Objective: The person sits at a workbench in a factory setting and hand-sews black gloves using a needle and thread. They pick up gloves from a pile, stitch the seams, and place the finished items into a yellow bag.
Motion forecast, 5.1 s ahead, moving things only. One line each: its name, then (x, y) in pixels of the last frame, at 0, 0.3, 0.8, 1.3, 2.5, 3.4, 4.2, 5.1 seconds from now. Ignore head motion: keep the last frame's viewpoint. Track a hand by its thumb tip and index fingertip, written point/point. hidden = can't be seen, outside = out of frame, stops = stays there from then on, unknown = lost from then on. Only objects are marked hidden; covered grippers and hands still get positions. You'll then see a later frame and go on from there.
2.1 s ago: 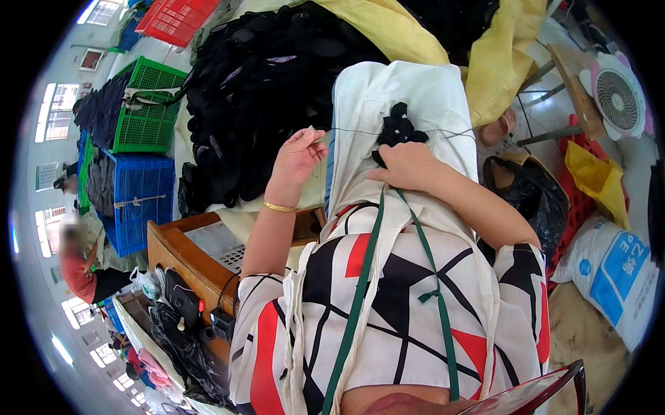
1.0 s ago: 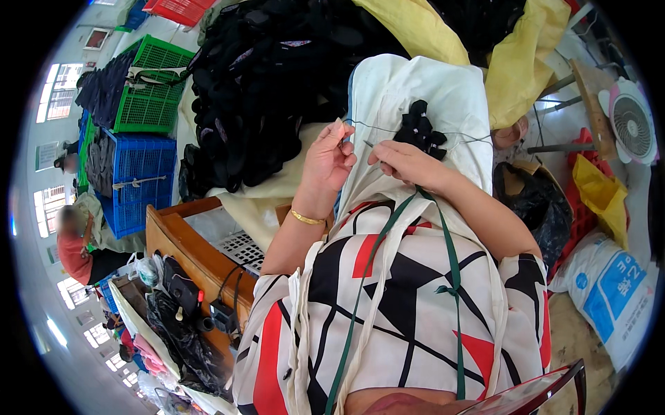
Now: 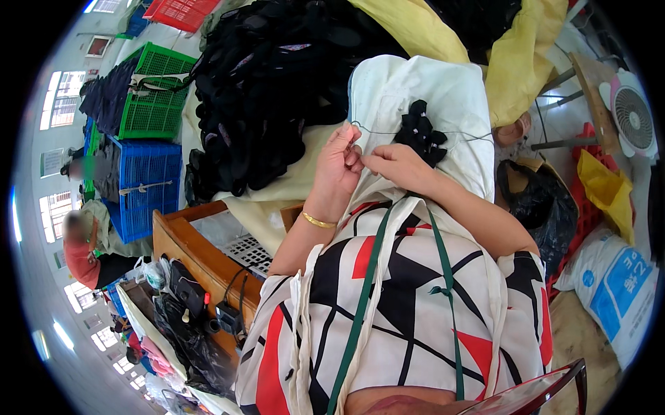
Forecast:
sewing needle with black thread: (352, 126) (381, 139) (374, 144) (392, 127) (369, 166) (378, 158) (384, 154) (578, 118)
metal thread snips: (363, 158) (384, 175) stops
left hand: (343, 124)/(352, 132) (379, 140)/(381, 142) (372, 147)/(372, 150) (243, 375)/(403, 353) (373, 149)/(374, 147) (377, 166)/(366, 168) (339, 147)/(329, 148) (243, 124)/(241, 121)
right hand: (367, 162)/(374, 171) (385, 158)/(379, 123) (384, 149)/(388, 148) (402, 126)/(403, 132) (376, 175)/(379, 172) (384, 152)/(389, 152) (391, 157)/(394, 156) (584, 138)/(581, 140)

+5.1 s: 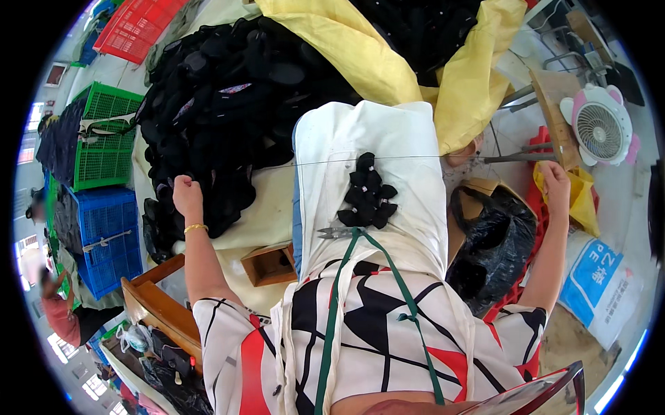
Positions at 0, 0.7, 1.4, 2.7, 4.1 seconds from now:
sewing needle with black thread: (540, 162) (521, 158) (502, 142) (379, 152) (373, 185)
black fabric bow with rhinestone: (365, 167) (365, 167) (371, 164) (350, 148) (341, 208)
left hand: (192, 183)/(189, 180) (235, 172)/(233, 170) (369, 158)/(365, 153) (311, 154)/(318, 166) (335, 210)/(338, 200)
right hand: (543, 166)/(540, 167) (527, 157)/(522, 153) (510, 142)/(506, 140) (365, 155)/(367, 149) (372, 190)/(371, 176)

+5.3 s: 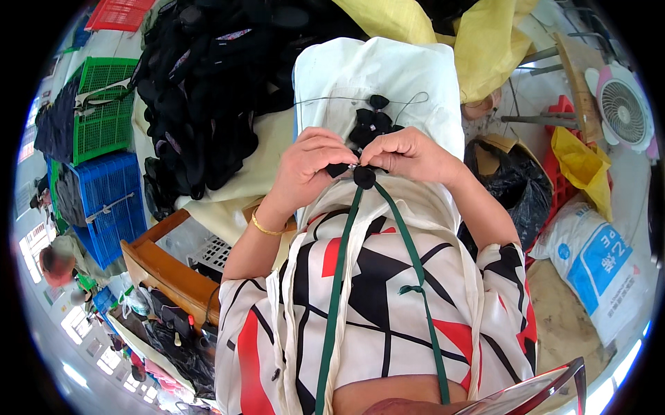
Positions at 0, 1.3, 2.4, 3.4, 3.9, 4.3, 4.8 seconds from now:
sewing needle with black thread: (359, 164) (352, 157) (569, 152) (431, 89) (438, 85) (412, 82) (338, 130)
black fabric bow with rhinestone: (351, 169) (348, 167) (328, 99) (426, 99) (430, 90) (401, 83) (376, 107)
black cloth shoe: hidden hidden hidden (335, 54) (283, 48) (305, 142) (318, 139)
left hand: (346, 168)/(353, 159) (351, 174)/(350, 164) (326, 105)/(321, 99) (328, 50)/(323, 48) (281, 60)/(278, 50) (321, 159)/(313, 144) (321, 131)/(324, 133)
right hand: (373, 163)/(364, 163) (362, 171)/(361, 166) (577, 152)/(581, 147) (428, 93)/(430, 92) (435, 91)/(434, 88) (410, 84)/(407, 83) (343, 150)/(340, 141)

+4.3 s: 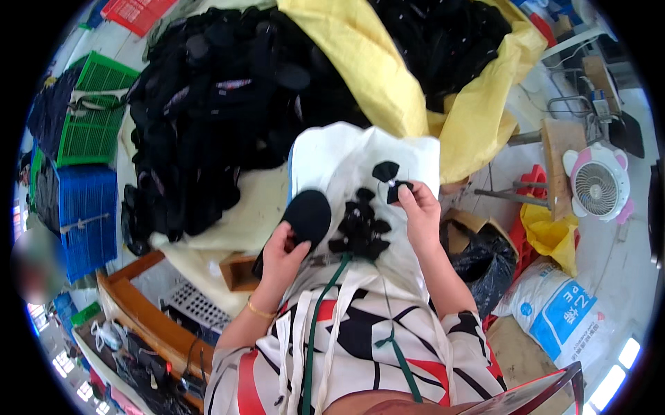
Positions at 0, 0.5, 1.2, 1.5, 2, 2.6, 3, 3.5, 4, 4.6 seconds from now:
sewing needle with black thread: (403, 187) (330, 226) (330, 228) (333, 231) (330, 232) (329, 229) (324, 221) (337, 210) (582, 241) (406, 228)
black fabric bow with rhinestone: (392, 182) (366, 204) (366, 204) (366, 204) (366, 204) (366, 204) (366, 204) hidden hidden hidden
black cloth shoe: (296, 228) (312, 231) (314, 229) (313, 232) (312, 232) (312, 231) (311, 234) (306, 237) (289, 190) (340, 171)
left hand: (310, 246)/(303, 231) (315, 226)/(317, 228) (320, 225)/(316, 221) (326, 231)/(324, 222) (321, 228)/(319, 227) (320, 227)/(317, 226) (327, 232)/(330, 230) (332, 235)/(331, 231) (321, 197)/(312, 193) (361, 212)/(358, 191)
right hand: (402, 189)/(398, 186) (332, 246)/(331, 237) (341, 236)/(338, 235) (340, 235)/(340, 237) (338, 236)/(337, 233) (337, 236)/(337, 231) (335, 229)/(336, 225) (344, 202)/(342, 207) (579, 235)/(581, 236) (409, 229)/(411, 233)

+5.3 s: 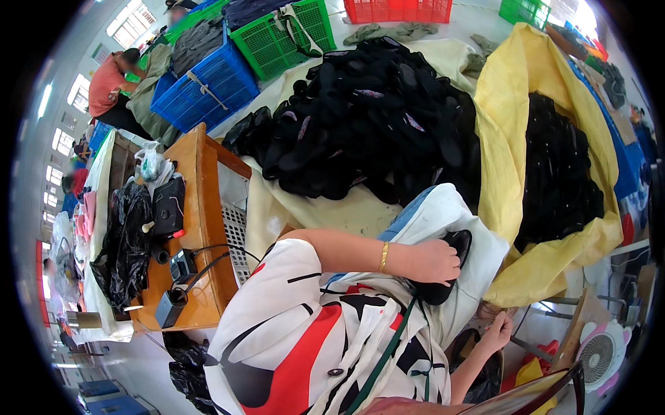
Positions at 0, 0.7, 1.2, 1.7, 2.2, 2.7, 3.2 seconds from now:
sewing needle with black thread: (506, 313) (506, 333) (497, 345) (449, 287) stops
black fabric bow with rhinestone: hidden (439, 272) (445, 279) (446, 279) (445, 279) (444, 284) (445, 284)
left hand: (440, 289)/(450, 272) (441, 281)/(439, 272) (447, 273)/(444, 280) (446, 271)/(444, 278) (446, 271)/(444, 278) (445, 284)/(442, 280) (448, 285)/(445, 284)
right hand: (505, 313)/(497, 322) (504, 336)/(498, 343) (494, 350)/(495, 348) (448, 297)/(450, 292) (448, 298)/(449, 292) (445, 296)/(441, 295) (445, 293)/(442, 296)

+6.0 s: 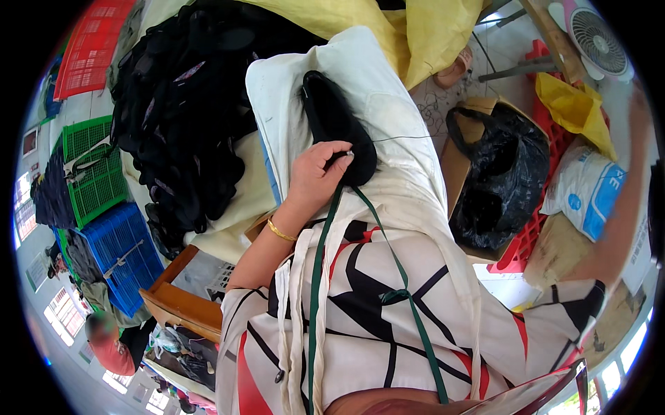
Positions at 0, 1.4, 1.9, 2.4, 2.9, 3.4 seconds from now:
sewing needle with black thread: hidden (340, 153) (337, 165) (336, 165) (338, 167) (318, 166)
black fabric bow with rhinestone: (346, 155) (337, 170) (336, 171) (338, 172) (338, 173) (338, 177)
black cloth shoe: (338, 127) (322, 128) stops
left hand: (349, 158)/(347, 148) (325, 188)/(331, 175) (324, 185)/(330, 173) (327, 183)/(330, 173) stops
right hand: (585, 78)/(589, 74) (355, 153)/(352, 151) (355, 165)/(347, 160) (347, 165)/(343, 160) (343, 163)/(346, 156) (326, 159)/(331, 151)

